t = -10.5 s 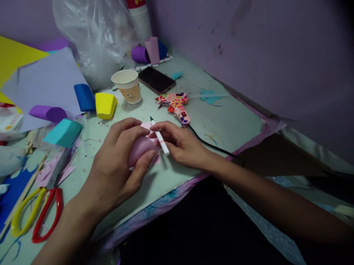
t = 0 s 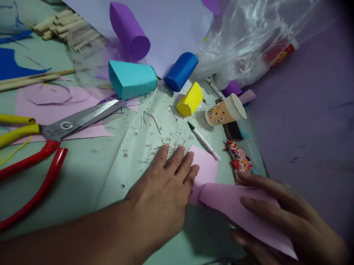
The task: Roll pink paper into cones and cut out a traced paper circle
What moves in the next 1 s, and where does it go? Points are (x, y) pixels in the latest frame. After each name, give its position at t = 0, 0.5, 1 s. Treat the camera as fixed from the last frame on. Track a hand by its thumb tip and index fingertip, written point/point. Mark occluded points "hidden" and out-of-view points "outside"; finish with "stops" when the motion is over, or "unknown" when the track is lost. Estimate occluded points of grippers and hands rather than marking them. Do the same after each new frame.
pink paper cone: (249, 213) (252, 204) (256, 216)
right hand: (237, 221)/(238, 205) (244, 203)/(249, 194) (243, 218)/(248, 207)

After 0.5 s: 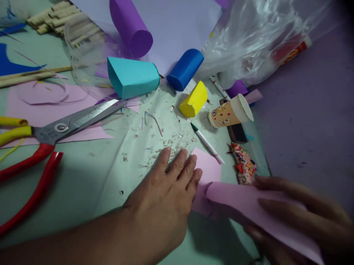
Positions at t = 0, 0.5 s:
pink paper cone: (260, 216) (265, 229)
right hand: (251, 214)/(257, 204) (249, 230)/(256, 219)

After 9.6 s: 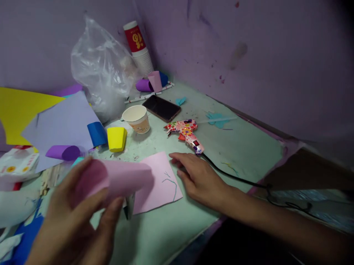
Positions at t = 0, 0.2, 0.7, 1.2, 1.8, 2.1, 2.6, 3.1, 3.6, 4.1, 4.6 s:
pink paper cone: hidden (148, 186) (150, 195) (66, 178) (72, 176) (74, 174) (68, 165) stops
orange patterned paper cup: (137, 119) (137, 119) (137, 119) (137, 119) (137, 119) (137, 119) (137, 119) (137, 119) (136, 122) (160, 178) (165, 189)
dark blue paper tube: (97, 134) (97, 134) (97, 134) (97, 134) (97, 134) (97, 134) (97, 134) (92, 137) (86, 141) (105, 152) (105, 152)
right hand: (180, 171)/(169, 156) (185, 168)/(172, 156) (186, 170)/(171, 156) (165, 189)/(174, 173) (168, 186)/(169, 164) (172, 185)/(169, 168) (171, 179)/(166, 155) (170, 181)/(164, 161) (136, 125)/(136, 121) (163, 191)/(160, 195) (168, 202)/(168, 213)

